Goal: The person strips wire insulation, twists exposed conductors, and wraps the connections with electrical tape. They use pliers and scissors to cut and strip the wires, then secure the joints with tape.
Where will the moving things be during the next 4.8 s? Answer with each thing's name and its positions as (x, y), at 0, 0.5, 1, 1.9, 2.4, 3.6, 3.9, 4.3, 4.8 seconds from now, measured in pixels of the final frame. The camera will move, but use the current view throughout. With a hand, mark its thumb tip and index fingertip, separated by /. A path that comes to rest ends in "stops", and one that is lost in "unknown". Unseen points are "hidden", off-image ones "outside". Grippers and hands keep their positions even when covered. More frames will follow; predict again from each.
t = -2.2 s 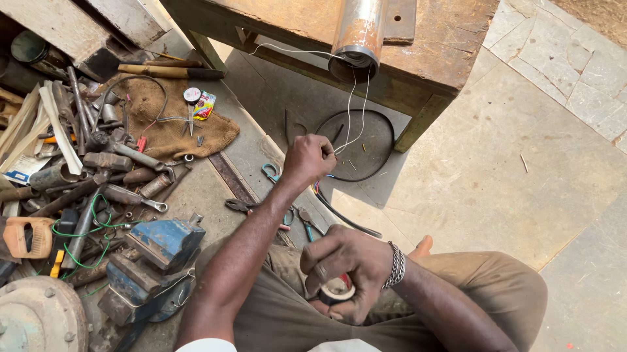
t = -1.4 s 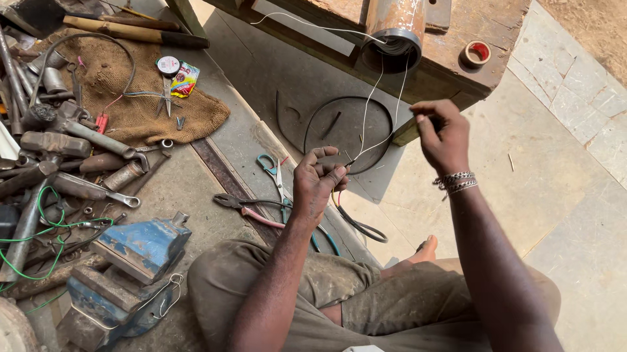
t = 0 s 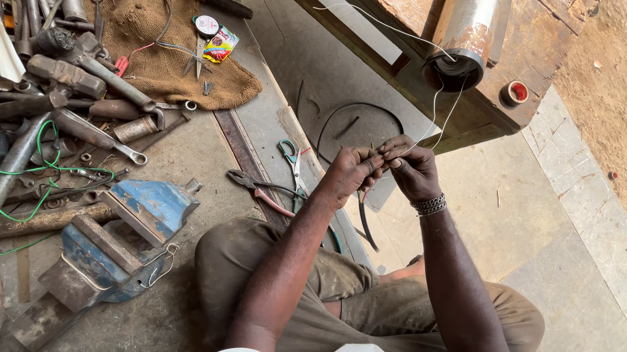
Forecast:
black multi-core cable: (362, 209) (364, 204) (367, 208) (364, 207) (366, 208) (375, 214) (372, 207) (356, 217) (364, 212)
pair of joined white wires: (438, 122) (436, 117) (432, 120) (434, 118) (438, 122) (412, 138) (412, 141) (396, 138) (406, 140)
left hand: (382, 159)/(384, 166) (382, 153)/(381, 160) (388, 164)/(387, 168) (383, 156)/(385, 163) (386, 162)/(388, 170) (366, 208)/(376, 183) (370, 195)/(373, 173) (362, 161)/(356, 159) (369, 184)/(368, 179)
right hand: (393, 161)/(387, 155) (409, 149)/(388, 151) (405, 142)/(393, 154) (395, 154)/(386, 153) (396, 161)/(390, 159) (371, 208)/(371, 210) (370, 205)/(372, 199) (358, 215)/(356, 213) (362, 213)/(359, 212)

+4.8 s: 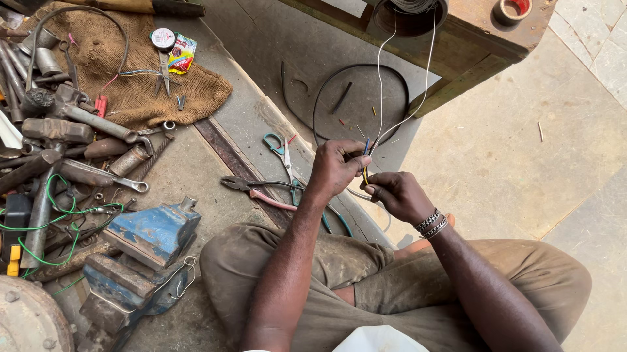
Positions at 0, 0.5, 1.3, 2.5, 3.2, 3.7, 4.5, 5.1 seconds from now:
black multi-core cable: (369, 188) (367, 186) (365, 188) (345, 182) (355, 175) (364, 179) stops
pair of joined white wires: (400, 98) (398, 99) (386, 88) (361, 90) (372, 87) (387, 84) (395, 89) (398, 89)
left hand: (368, 157)/(366, 152) (368, 154)/(367, 149) (365, 142)/(364, 134) (341, 143)/(335, 145) (342, 144)/(346, 143) (364, 156)/(358, 137) (359, 144)/(360, 149) (363, 152)/(365, 147)
right hand: (368, 189)/(366, 187) (365, 187)/(366, 190) (366, 187)/(357, 183) (348, 186)/(344, 190) (354, 176)/(350, 183) (363, 179)/(358, 185) (367, 185)/(358, 187) (367, 185)/(359, 186)

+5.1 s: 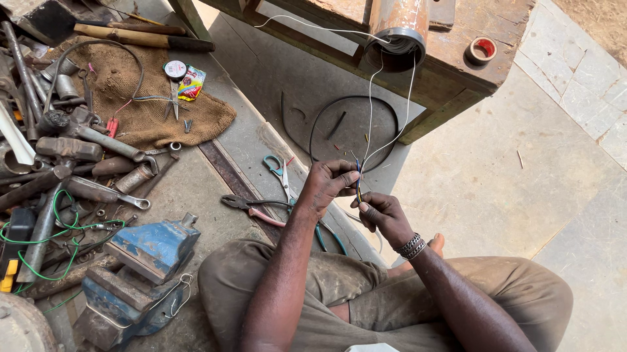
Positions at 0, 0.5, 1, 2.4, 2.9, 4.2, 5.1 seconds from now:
teal-handled cutting pliers: (324, 231) (324, 231) (324, 231) (373, 243) (416, 160) (377, 188) (385, 188)
black multi-core cable: (360, 203) (358, 202) (376, 206) (356, 190) (351, 191) (353, 212) (364, 215)
pair of joined white wires: (388, 117) (391, 115) (415, 116) (382, 92) (382, 107) (380, 119) (391, 119)
left hand: (357, 173)/(358, 169) (356, 173)/(355, 174) (371, 187)/(373, 186) (357, 141)/(357, 141) (327, 142)/(327, 143) (359, 168)/(351, 168) (385, 184)/(351, 191)
right hand: (361, 205)/(353, 207) (359, 205)/(352, 208) (372, 186)/(367, 181) (406, 256)/(396, 234) (406, 193)/(413, 187) (389, 216)/(375, 209) (382, 206)/(373, 195)

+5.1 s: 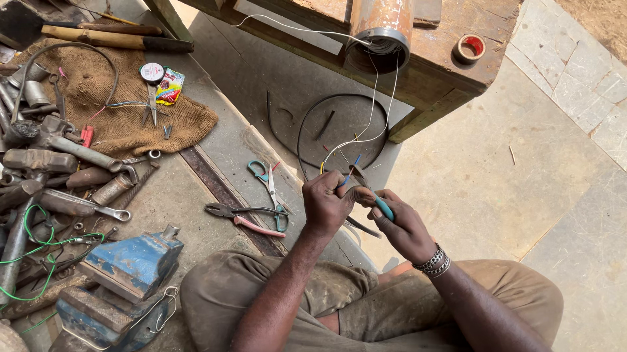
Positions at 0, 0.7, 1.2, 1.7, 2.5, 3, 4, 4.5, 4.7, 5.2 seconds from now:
teal-handled cutting pliers: (372, 194) (339, 235) (326, 242) stops
black multi-core cable: (353, 221) (337, 200) (349, 210) (358, 208) (355, 209) (358, 209) stops
left hand: (374, 188)/(339, 196) (328, 156)/(338, 150) (350, 172)/(349, 171) (360, 187)/(360, 184) (358, 180)/(357, 180) (363, 183)/(361, 182) (365, 186)/(363, 185) (368, 186)/(364, 186) (368, 187)/(363, 189) (367, 182)/(362, 184)
right hand: (371, 211)/(362, 199) (362, 252)/(349, 245) (371, 187)/(376, 167) (369, 187)/(370, 196) (375, 197)/(387, 175) (385, 183)/(382, 185) (379, 182)/(378, 193) (379, 184)/(384, 186) (372, 194)/(381, 184) (379, 189)/(375, 192)

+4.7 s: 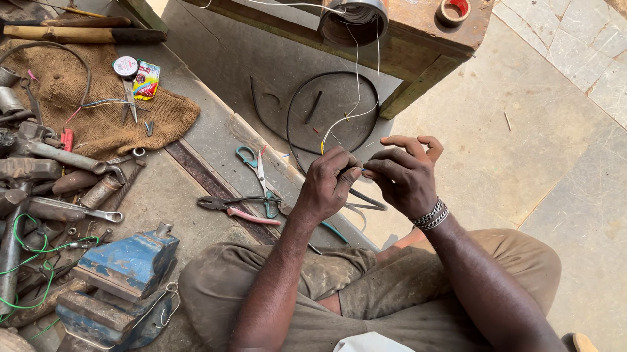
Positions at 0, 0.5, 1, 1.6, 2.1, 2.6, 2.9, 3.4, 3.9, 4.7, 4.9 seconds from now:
black multi-core cable: (355, 193) (355, 190) (355, 189) (353, 177) (353, 183) (351, 180) (348, 174) (339, 166) (331, 178) (332, 191) (329, 191)
pair of joined white wires: (367, 94) (368, 93) (367, 95) (384, 96) (383, 98) (368, 97) (372, 99) (367, 95) (359, 102) (351, 105) (349, 102)
single white wire: (282, 5) (282, 5) (282, 5) (282, 5) (282, 5) (282, 5) (282, 5) (313, 78) (328, 103) (337, 102) (336, 93)
left hand: (359, 167)/(354, 169) (357, 162)/(353, 164) (356, 161)/(354, 162) (333, 153)/(333, 152) (347, 165)/(345, 147) (347, 159)/(344, 156) (310, 121)/(286, 97) (303, 128)/(307, 123) (331, 194)/(331, 195) (323, 165)/(330, 161) (322, 166)/(329, 167)
right hand: (363, 174)/(372, 163) (370, 168)/(366, 172) (382, 154)/(368, 170) (355, 179)/(350, 172) (353, 185)/(350, 188) (348, 179)/(347, 181) (347, 178)/(345, 180) (339, 166)/(336, 170) (328, 175)/(324, 178) (325, 189)/(324, 196) (326, 190)/(324, 199)

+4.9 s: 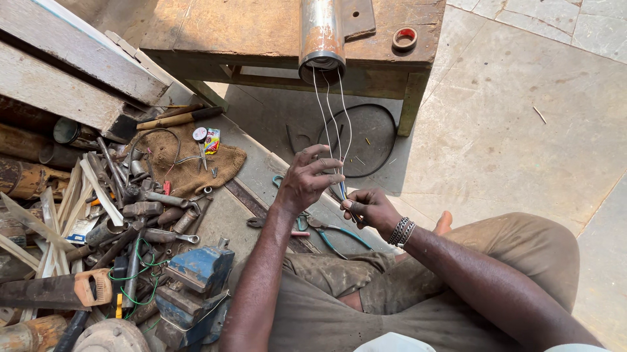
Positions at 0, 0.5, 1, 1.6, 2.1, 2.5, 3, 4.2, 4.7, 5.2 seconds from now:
teal-handled cutting pliers: (327, 230) (327, 230) (325, 231) (366, 205) (366, 166) (362, 167) (371, 165) (318, 236) stops
black multi-core cable: (347, 202) (346, 203) (236, 210) stops
pair of joined white wires: (343, 125) (343, 125) (352, 105) stops
single white wire: (324, 119) (324, 119) (294, 126) (302, 115) (304, 113) (303, 114) (302, 113) (298, 116) (303, 116) (311, 118)
teal-handled scissors: (278, 182) (278, 182) (278, 182) (278, 182) (278, 182) (278, 182) (278, 182) (296, 162) (348, 144) (334, 154)
left hand: (335, 180)/(340, 180) (334, 180)/(338, 180) (307, 153)/(306, 151) (332, 144)/(330, 145) (335, 148)/(334, 148) (334, 146)/(332, 144) (333, 146)/(332, 144) (327, 146)/(327, 144) (326, 157)/(327, 156) (330, 161)/(329, 162)
right hand: (340, 200)/(341, 208) (345, 200)/(345, 207) (344, 239)/(350, 228) (379, 222)/(371, 218) (383, 201)/(375, 160) (383, 200)/(371, 163) (390, 193)/(384, 184) (303, 180)/(308, 174) (352, 173)/(367, 148) (341, 173)/(354, 155)

